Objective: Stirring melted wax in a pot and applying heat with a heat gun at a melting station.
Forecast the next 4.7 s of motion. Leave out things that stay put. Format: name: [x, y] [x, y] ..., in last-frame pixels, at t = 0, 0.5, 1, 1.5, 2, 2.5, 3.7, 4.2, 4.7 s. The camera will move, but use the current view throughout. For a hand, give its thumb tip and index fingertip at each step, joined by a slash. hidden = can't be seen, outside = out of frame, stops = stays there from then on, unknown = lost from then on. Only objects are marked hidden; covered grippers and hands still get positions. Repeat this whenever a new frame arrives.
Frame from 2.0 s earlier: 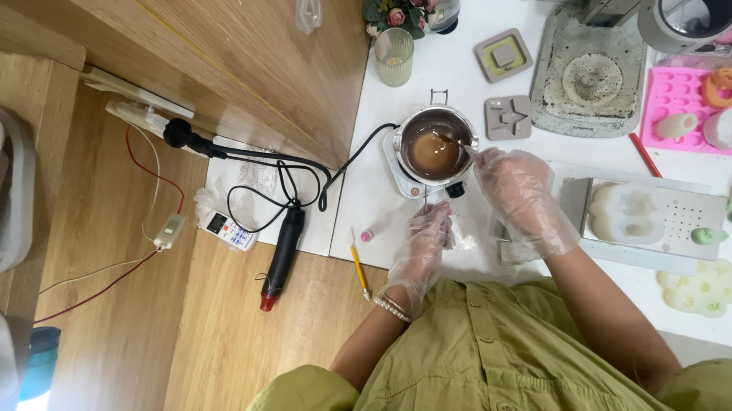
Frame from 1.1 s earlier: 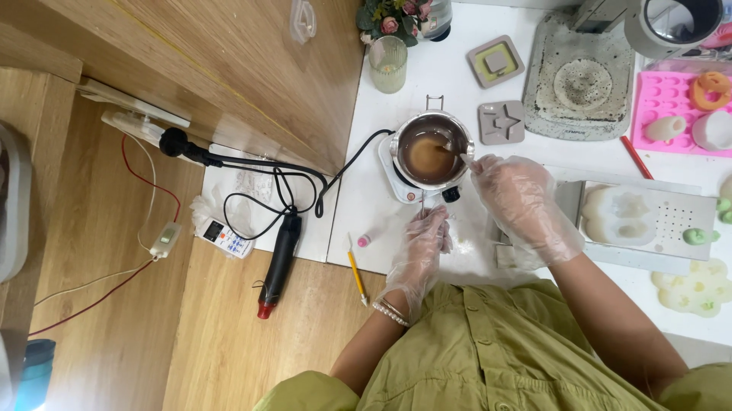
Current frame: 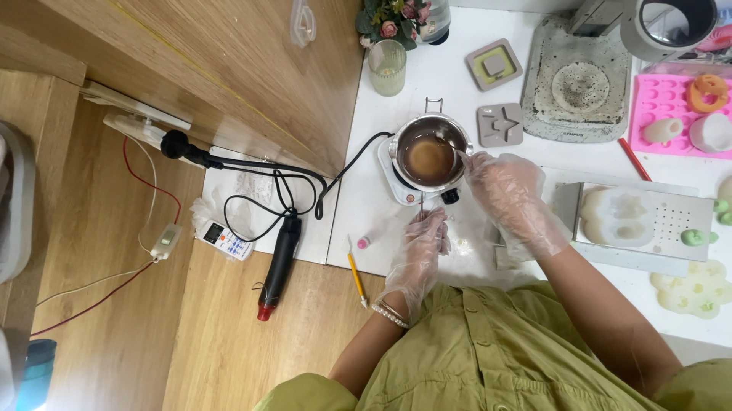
right hand: [467, 162]/[481, 173] [477, 154]/[484, 166] [483, 151]/[490, 159] [485, 158]/[491, 164] [484, 156]/[489, 167] [471, 162]/[474, 174] [484, 158]/[490, 166] [488, 149]/[496, 162] [480, 141]/[492, 162]

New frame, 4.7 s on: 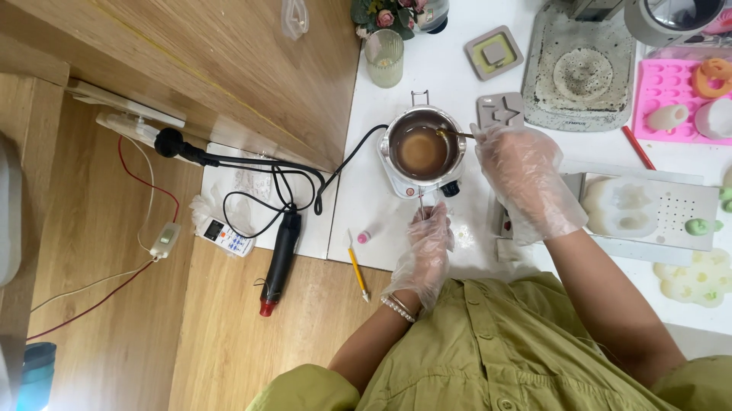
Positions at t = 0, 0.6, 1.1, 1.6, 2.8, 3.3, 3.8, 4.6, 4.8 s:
metal stirring spoon: [460, 134] [452, 134] [453, 131] [454, 145] [448, 146] [450, 140] [453, 124] [458, 132] [452, 143]
right hand: [478, 131]/[491, 152] [466, 150]/[477, 164] [471, 148]/[483, 155] [476, 154]/[482, 160] [460, 157]/[472, 167] [460, 150]/[471, 157] [473, 136]/[480, 145] [476, 149]/[479, 162] [467, 154]/[467, 163]

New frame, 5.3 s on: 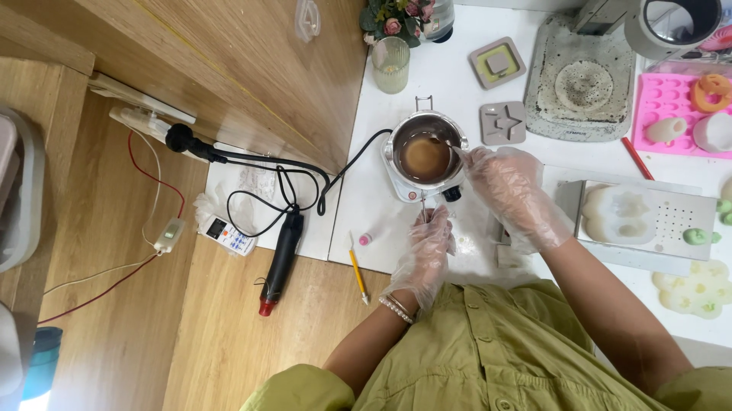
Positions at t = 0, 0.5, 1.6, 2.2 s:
right hand: [470, 167]/[476, 162] [471, 150]/[482, 163] [484, 146]/[499, 145] [472, 150]/[478, 153]

